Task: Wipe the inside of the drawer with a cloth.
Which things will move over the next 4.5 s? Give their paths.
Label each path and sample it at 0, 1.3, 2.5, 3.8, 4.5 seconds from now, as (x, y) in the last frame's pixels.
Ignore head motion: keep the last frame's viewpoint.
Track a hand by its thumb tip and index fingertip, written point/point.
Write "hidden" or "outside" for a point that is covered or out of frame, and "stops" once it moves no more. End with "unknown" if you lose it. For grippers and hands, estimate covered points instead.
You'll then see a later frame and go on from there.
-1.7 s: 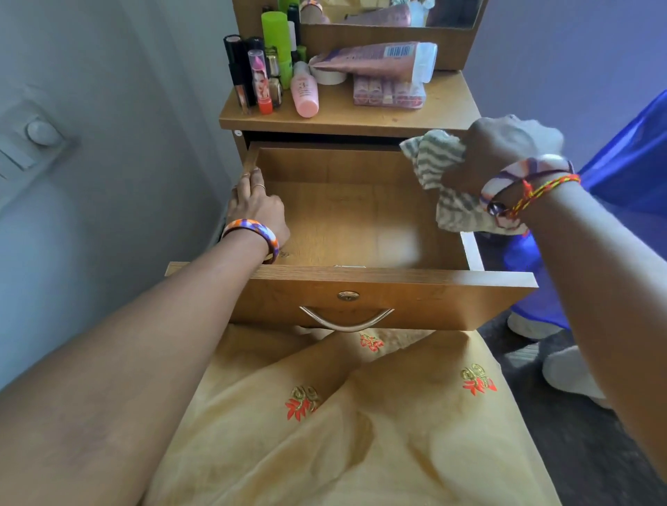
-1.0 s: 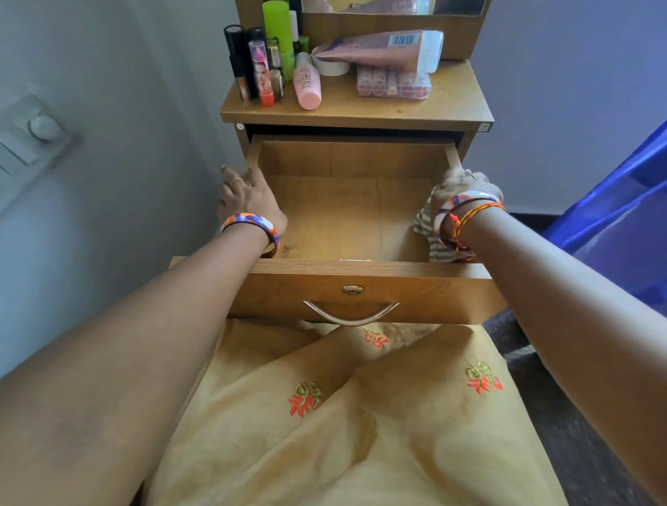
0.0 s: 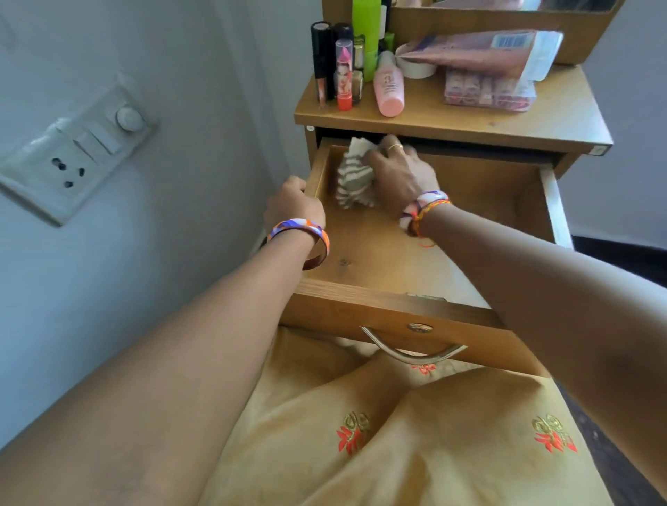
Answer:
checked cloth: (356, 175) (423, 207) (479, 294) (416, 226) (437, 202)
left hand: (294, 201)/(301, 186) (320, 174)/(311, 197) (314, 168)/(305, 198) (394, 193)/(392, 199) (401, 239)/(396, 231)
right hand: (379, 180)/(369, 163) (416, 226)/(414, 217) (480, 297)/(497, 292) (432, 203)/(422, 215) (461, 191)/(468, 173)

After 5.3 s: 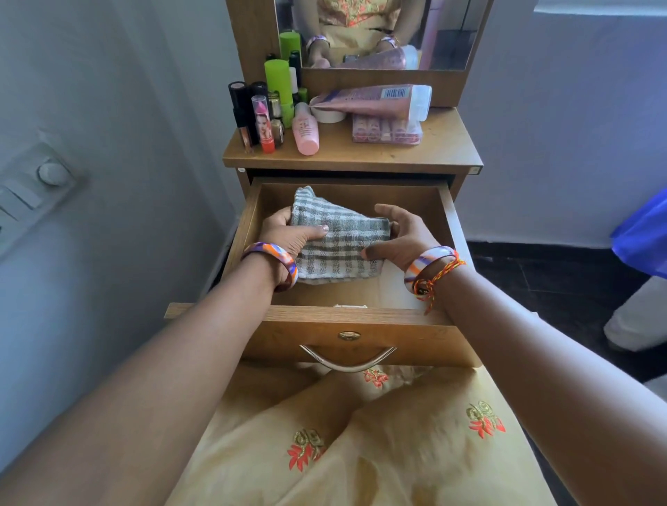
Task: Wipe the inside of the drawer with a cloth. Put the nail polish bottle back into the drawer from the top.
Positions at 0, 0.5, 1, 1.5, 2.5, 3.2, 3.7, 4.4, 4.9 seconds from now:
checked cloth: (336, 240) (344, 241) (365, 216) (476, 149) (454, 100) (447, 96) stops
green nail polish bottle: (302, 95) (302, 95) (302, 95) (302, 95) (302, 95) (302, 95) (302, 95) (305, 90) (306, 78)
left hand: (329, 233)/(320, 215) (324, 250)/(325, 203) (352, 215)/(344, 210) (452, 175)/(444, 176) (446, 171)/(450, 111) (306, 49)/(303, 14) (221, 38)/(230, 22) (274, 49)/(263, 53) (260, 39)/(254, 40)
right hand: (363, 258)/(373, 211) (364, 250)/(376, 215) (385, 193)/(388, 191) (450, 159)/(466, 158) (446, 127)/(448, 117) (369, 67)/(363, 49) (307, 45)/(286, 37) (303, 48)/(297, 45) (318, 49)/(306, 41)

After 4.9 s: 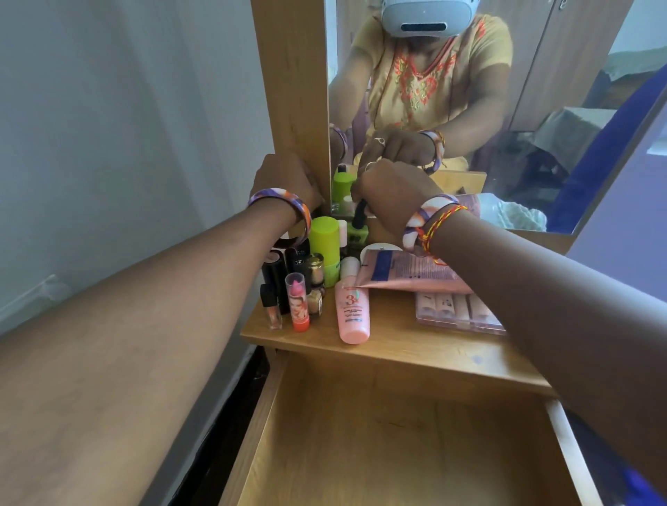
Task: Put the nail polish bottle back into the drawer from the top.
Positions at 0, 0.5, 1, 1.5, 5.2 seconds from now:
orange nail polish bottle: hidden (321, 186) (328, 361) (308, 406) (305, 375)
green nail polish bottle: (357, 230) (370, 187) (374, 373) (336, 407) (334, 380)
left hand: (309, 186)/(303, 184) (307, 108)/(304, 118) (325, 304)/(323, 295) (301, 374)/(296, 379) unknown
right hand: (377, 202)/(361, 191) (391, 136)/(373, 130) (384, 339)/(362, 310) (348, 400)/(341, 388) (349, 221)/(339, 217)

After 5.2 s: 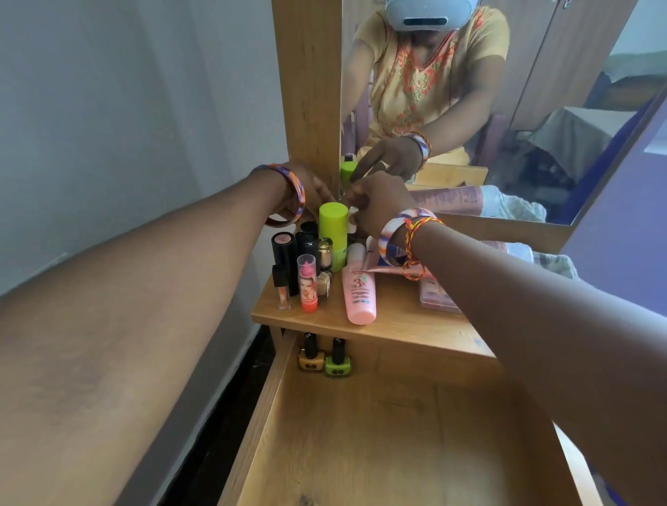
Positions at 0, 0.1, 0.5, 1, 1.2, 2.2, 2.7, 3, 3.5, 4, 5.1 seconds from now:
dark nail polish bottle with pale cap: (353, 224) (353, 224) (366, 208) (376, 181) (386, 191) (370, 218) (373, 223) (375, 227) (388, 242) (393, 247) (357, 393)
small silver bottle: hidden hidden (315, 206) (319, 163) (316, 165) hidden hidden (314, 218) stops
beige nail polish bottle with black cap: (323, 284) (323, 284) (323, 284) (323, 284) (323, 284) (323, 284) (323, 284) (323, 284) (323, 283) (329, 270) (312, 382)
right hand: (357, 209)/(347, 204) (358, 208)/(346, 205) (380, 190)/(363, 179) (395, 148)/(379, 137) (407, 148)/(392, 139) (387, 184)/(376, 172) (389, 188)/(378, 180) (396, 189)/(384, 180) (410, 198)/(399, 186) (416, 204)/(403, 193) (370, 360)/(353, 345)

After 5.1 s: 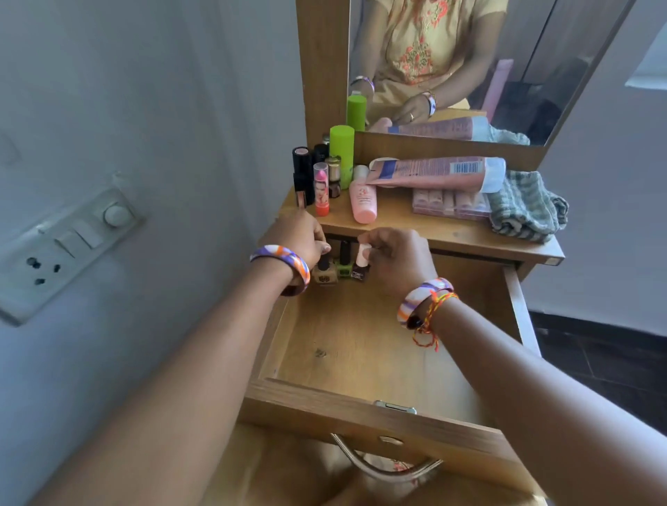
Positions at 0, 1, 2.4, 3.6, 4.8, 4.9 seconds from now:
dark nail polish bottle with pale cap: (361, 266) (336, 273) stops
nude lip gloss with black cap: (300, 192) (300, 192) (300, 192) (305, 219) (305, 291) (304, 296)
pink and orange lip balm tube: (321, 189) (321, 189) (321, 189) (333, 220) (323, 301) (327, 303)
left hand: (328, 241)/(323, 245) (321, 245)/(314, 235) (291, 131)/(286, 122) (293, 197)/(298, 180) (299, 284)/(312, 262) (298, 286)/(312, 264)
right hand: (371, 248)/(358, 239) (346, 269)/(336, 249) (337, 186)/(327, 149) (340, 198)/(337, 180) (331, 292)/(323, 279) (329, 293)/(320, 281)

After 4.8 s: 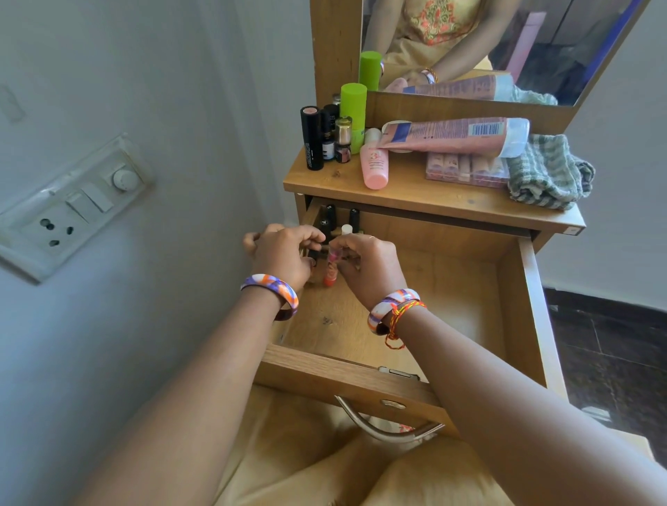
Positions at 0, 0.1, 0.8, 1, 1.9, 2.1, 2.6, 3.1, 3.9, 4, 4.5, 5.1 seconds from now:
nude lip gloss with black cap: (313, 259) (313, 263) (313, 270) (314, 271) (315, 275) (315, 275) (315, 275) (315, 275) (315, 275) (315, 275) (315, 275) hidden
tall black lipstick tube: (313, 138) (313, 138) (313, 138) (313, 138) (313, 138) (313, 138) (313, 138) (311, 140) (295, 144) (297, 150) (314, 244) (304, 293)
small dark bottle with white label: (328, 146) (328, 146) (328, 146) (328, 146) (328, 146) (328, 146) (328, 146) (328, 146) (322, 153) (321, 156) (348, 238) (324, 302)
left hand: (307, 250)/(320, 228) (306, 252)/(321, 230) (307, 255)/(321, 235) (307, 256)/(321, 236) (297, 243)/(318, 222) (300, 210)/(317, 189) (321, 123)/(303, 78) (317, 121)/(309, 105) (293, 113)/(281, 94) (288, 117)/(280, 99) (329, 215)/(326, 208) (309, 285)/(309, 269)
right hand: (339, 258)/(331, 246) (337, 260)/(329, 247) (334, 261)/(328, 252) (333, 262)/(327, 253) (328, 258)/(328, 238) (338, 230)/(342, 209) (369, 127)/(359, 107) (346, 135)/(318, 97) (326, 112)/(309, 107) (323, 113)/(310, 103) (341, 199)/(343, 198) (324, 281)/(314, 275)

